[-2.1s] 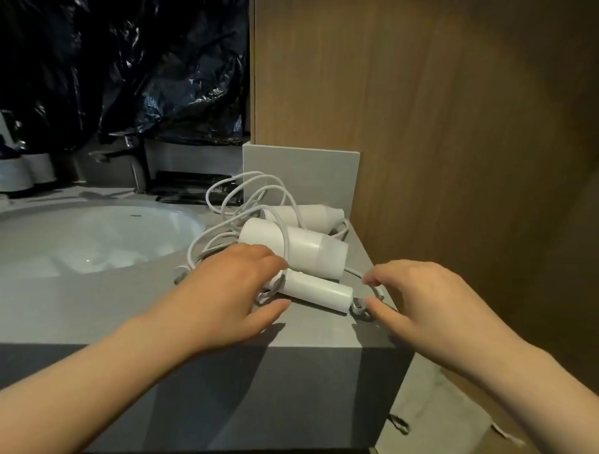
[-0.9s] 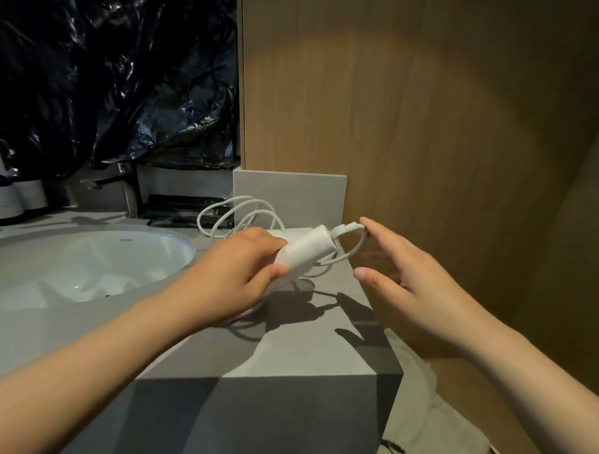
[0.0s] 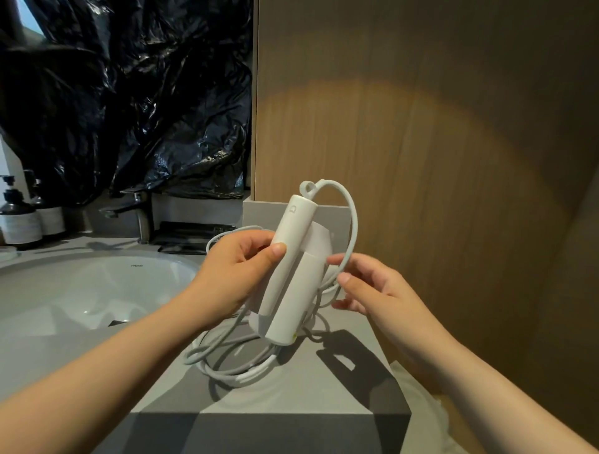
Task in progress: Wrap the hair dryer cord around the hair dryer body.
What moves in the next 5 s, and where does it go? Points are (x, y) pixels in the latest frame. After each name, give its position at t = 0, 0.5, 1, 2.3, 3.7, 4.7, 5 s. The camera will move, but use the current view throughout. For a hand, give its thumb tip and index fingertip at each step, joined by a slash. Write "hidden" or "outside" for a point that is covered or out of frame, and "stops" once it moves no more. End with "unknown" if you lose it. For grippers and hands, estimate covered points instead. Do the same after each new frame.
white folding hair dryer with cord: (292, 273) (292, 251) (300, 238) (283, 236) (292, 238) (287, 234) (286, 229)
left hand: (280, 244)/(293, 248) (271, 222)/(286, 221) (278, 207)/(295, 214) (270, 228)/(261, 244) (258, 285)/(259, 244) (268, 258)/(268, 241) (269, 249)/(271, 238)
right hand: (336, 272)/(325, 253) (341, 265)/(333, 272) (338, 263)/(312, 263) (330, 256)/(319, 254) (329, 249)/(326, 250) (305, 260)/(304, 241) (304, 277)/(305, 242)

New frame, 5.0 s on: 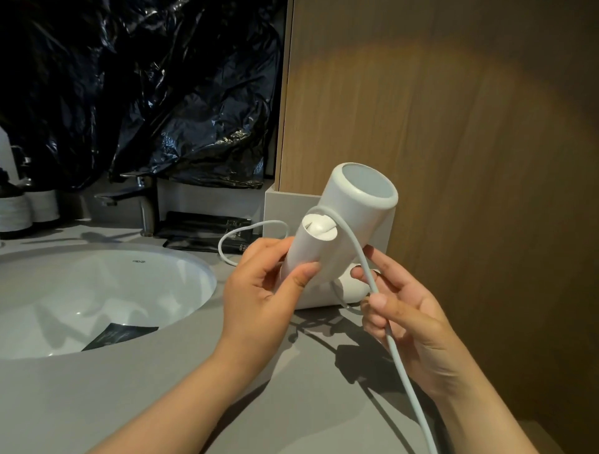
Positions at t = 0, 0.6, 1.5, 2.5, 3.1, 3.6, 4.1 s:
white folding hair dryer with cord: (335, 232) (308, 233) (312, 276) (299, 259) (315, 275) (322, 260) (330, 267)
left hand: (315, 261)/(314, 244) (276, 238)/(296, 239) (257, 245)/(277, 238) (277, 241)/(281, 269) (287, 255)/(297, 274) (294, 258)/(298, 233) (312, 267)/(310, 237)
right hand: (363, 301)/(357, 250) (361, 261)/(356, 240) (349, 271)/(337, 274) (345, 270)/(327, 289) (353, 274)/(342, 282) (356, 277)/(340, 277) (354, 273)/(345, 284)

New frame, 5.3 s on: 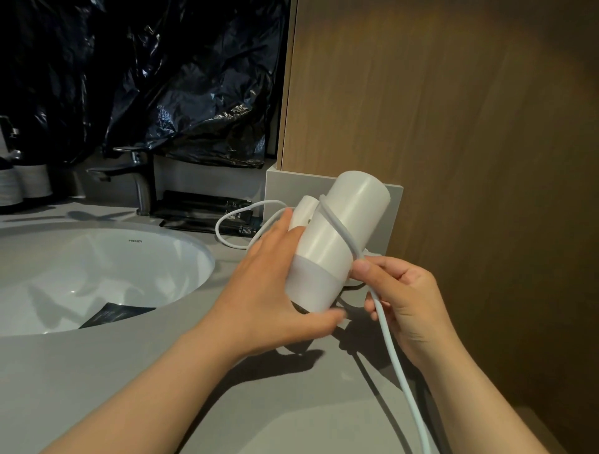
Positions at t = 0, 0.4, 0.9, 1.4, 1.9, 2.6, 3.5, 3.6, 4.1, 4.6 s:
white folding hair dryer with cord: (335, 240) (319, 225) (317, 219) (330, 217) (316, 220) (327, 241) (327, 246) (328, 246) (328, 238) (343, 231)
left hand: (346, 323)/(328, 224) (326, 289)/(302, 209) (299, 257)/(313, 251) (311, 263)/(324, 236) (314, 256)/(304, 221) (298, 225)/(311, 218) (343, 324)/(303, 222) (346, 326)/(306, 231) (326, 306)/(308, 215) (327, 279)/(328, 235)
right hand: (358, 263)/(345, 261) (351, 298)/(336, 252) (357, 272)/(350, 240) (355, 265)/(342, 242) (353, 269)/(343, 248) (360, 258)/(348, 255) (359, 266)/(348, 248) (358, 267)/(351, 249) (354, 297)/(349, 247) (383, 262)/(365, 218)

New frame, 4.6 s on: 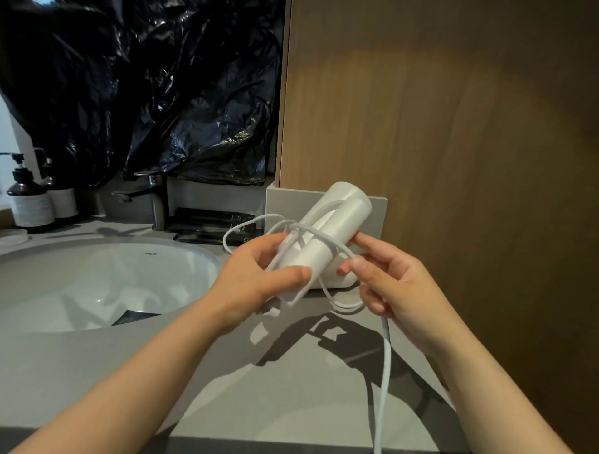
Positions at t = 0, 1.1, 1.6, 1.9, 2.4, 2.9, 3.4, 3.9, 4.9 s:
white folding hair dryer with cord: (323, 239) (346, 234) (321, 236) (328, 239) (327, 282) (327, 289) (328, 294) (332, 303) (332, 300)
left hand: (310, 275)/(314, 242) (328, 263)/(319, 261) (286, 238)/(281, 259) (298, 238)/(297, 263) (307, 282)/(301, 290) (299, 288)/(304, 270) (300, 292)/(307, 276) (301, 292)/(311, 281) (303, 293)/(315, 285)
right hand: (352, 260)/(341, 228) (356, 259)/(353, 245) (372, 275)/(357, 283) (385, 246)/(371, 237) (370, 288)/(360, 286) (374, 320)/(372, 302) (454, 410)/(460, 389) (487, 442)/(481, 440) (479, 354)/(455, 328)

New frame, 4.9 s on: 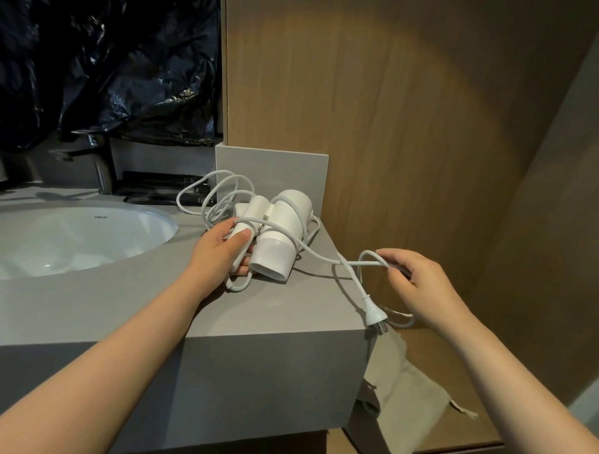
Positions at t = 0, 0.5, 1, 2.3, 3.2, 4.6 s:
white folding hair dryer with cord: (274, 234) (273, 233) (273, 230) (273, 214) (279, 219) (258, 195)
left hand: (249, 230)/(258, 221) (247, 231)/(257, 221) (247, 228)/(255, 211) (237, 218)/(234, 210) (286, 265)/(264, 219) (246, 208)/(246, 205)
right hand: (387, 265)/(372, 249) (313, 254)/(311, 232) (309, 233)/(300, 237) (301, 220)/(300, 209) (298, 224)/(310, 207) (315, 211)/(305, 211)

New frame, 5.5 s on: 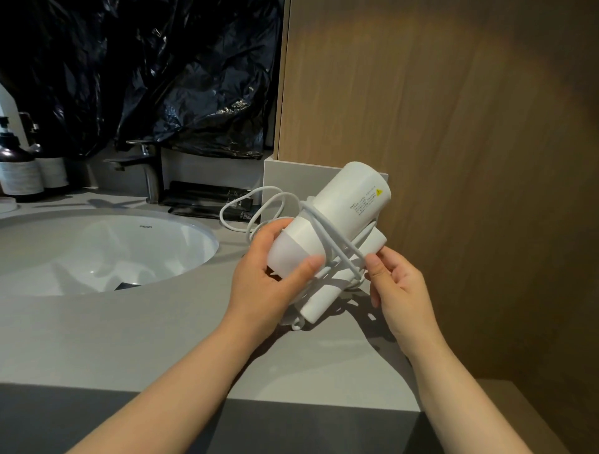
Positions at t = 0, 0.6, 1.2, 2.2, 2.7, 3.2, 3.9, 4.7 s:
white folding hair dryer with cord: (330, 236) (333, 242) (335, 252) (335, 245) (336, 251) (335, 250) (326, 251) (321, 254)
left hand: (319, 259)/(302, 226) (316, 253)/(301, 226) (349, 315)/(298, 223) (314, 275)/(325, 264) (331, 300)/(313, 245) (307, 263)/(317, 259) (279, 248)/(296, 255) (325, 297)/(287, 258)
right hand: (369, 254)/(357, 245) (374, 251)/(362, 242) (369, 256)/(363, 243) (364, 256)/(355, 237) (361, 264)/(366, 238) (370, 257)/(357, 248) (358, 266)/(355, 247) (359, 267)/(351, 254)

